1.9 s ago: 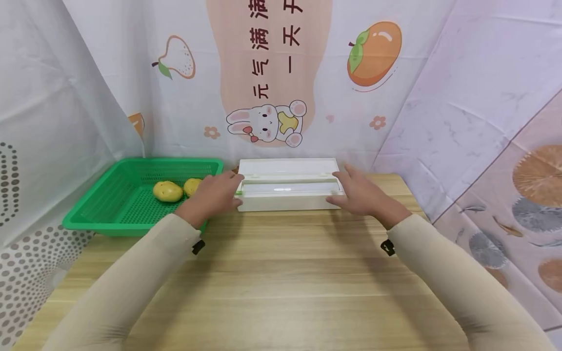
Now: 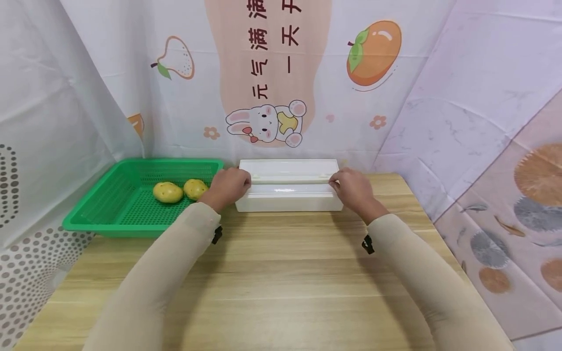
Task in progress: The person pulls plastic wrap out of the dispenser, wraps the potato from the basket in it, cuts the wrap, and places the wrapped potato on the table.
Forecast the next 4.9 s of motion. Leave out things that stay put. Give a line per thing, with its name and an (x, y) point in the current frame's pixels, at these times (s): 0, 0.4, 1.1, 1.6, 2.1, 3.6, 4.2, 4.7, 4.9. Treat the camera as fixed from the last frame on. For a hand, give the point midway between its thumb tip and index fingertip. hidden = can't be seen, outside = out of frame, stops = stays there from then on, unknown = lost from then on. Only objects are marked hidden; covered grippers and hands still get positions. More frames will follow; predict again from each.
clear plastic wrap sheet: (289, 188) (290, 187) (290, 186) (289, 183) (289, 183) (290, 175) (290, 173) stops
left hand: (245, 186) (249, 185) (246, 182) (246, 178) (246, 178) (239, 161) (237, 156) stops
right hand: (330, 185) (330, 179) (331, 180) (330, 176) (330, 179) (339, 164) (344, 158) (348, 154) (350, 153)

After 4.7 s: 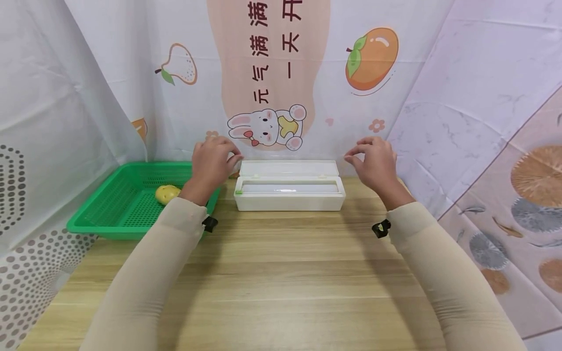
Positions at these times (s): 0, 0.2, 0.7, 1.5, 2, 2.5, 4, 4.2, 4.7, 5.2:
clear plastic wrap sheet: (292, 174) (292, 173) (292, 170) (293, 166) (294, 164) (295, 165) (297, 161) (297, 162) (297, 171) (298, 203)
left hand: (237, 157) (237, 155) (234, 149) (229, 141) (225, 138) (223, 141) (213, 137) (211, 140) (209, 163) (209, 226)
right hand: (347, 157) (349, 156) (353, 150) (360, 141) (366, 139) (372, 139) (391, 130) (394, 130) (404, 152) (402, 207)

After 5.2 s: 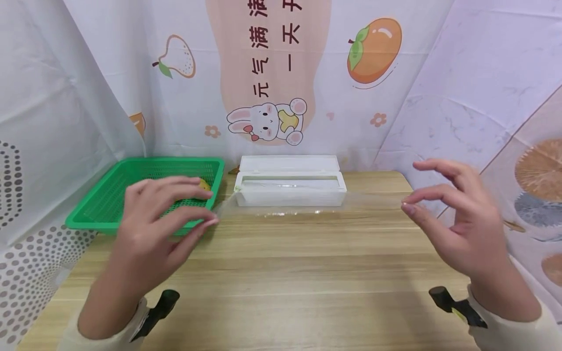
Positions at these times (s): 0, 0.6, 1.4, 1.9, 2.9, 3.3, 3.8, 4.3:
clear plastic wrap sheet: (300, 199) (298, 239) (294, 246) stops
left hand: (209, 223) (222, 296) (238, 305) (237, 315) (233, 320) (234, 290) (220, 238) (181, 166)
right hand: (407, 203) (387, 278) (362, 306) (357, 307) (350, 291) (343, 264) (335, 259) (336, 260)

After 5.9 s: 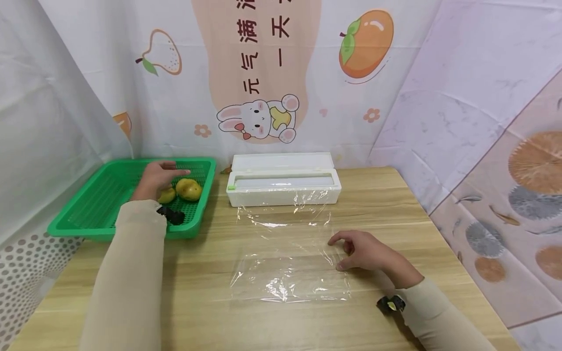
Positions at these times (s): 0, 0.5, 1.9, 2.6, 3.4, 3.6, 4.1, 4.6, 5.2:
yellow potato: (189, 190) (189, 190) (191, 189) (187, 173) (195, 171) (203, 177) (246, 198) (273, 223) (296, 253)
left hand: (176, 166) (181, 179) (184, 185) (177, 168) (181, 168) (190, 175) (235, 196) (265, 223) (288, 253)

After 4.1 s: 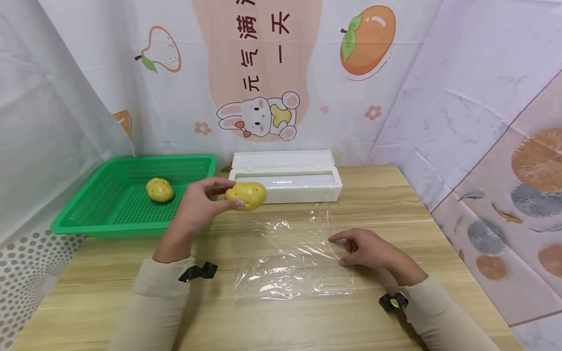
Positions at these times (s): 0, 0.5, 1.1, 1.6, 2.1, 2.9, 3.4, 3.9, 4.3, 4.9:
clear plastic wrap sheet: (289, 247) (289, 247) (289, 247) (289, 247) (289, 247) (289, 247) (289, 247) (290, 242) (290, 240) (289, 235)
yellow potato: (246, 196) (273, 221) (296, 251) (296, 262) stops
left hand: (235, 194) (265, 221) (288, 251) (290, 261) (288, 261) (263, 275) (247, 305) (242, 303) (240, 292) (241, 275)
right hand: (335, 255) (334, 254) (333, 252) (334, 252) (334, 251) (338, 257) (341, 299) (341, 298) (341, 291) (340, 274)

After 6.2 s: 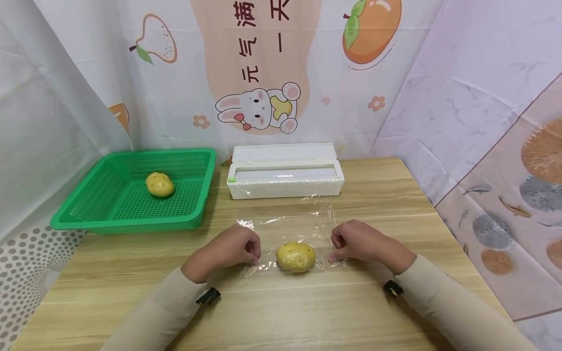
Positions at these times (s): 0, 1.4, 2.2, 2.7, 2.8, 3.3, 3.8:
clear plastic wrap sheet: (291, 229) (288, 226) (288, 223) (288, 219) (288, 219) (288, 216) (287, 213)
yellow potato: (296, 256) (294, 257) (293, 250) (293, 244) (294, 243) (292, 237) (292, 232)
left hand: (254, 264) (280, 264) (279, 253) (280, 242) (281, 240) (279, 234) (275, 223)
right hand: (336, 257) (310, 269) (305, 251) (304, 243) (304, 241) (300, 239) (300, 234)

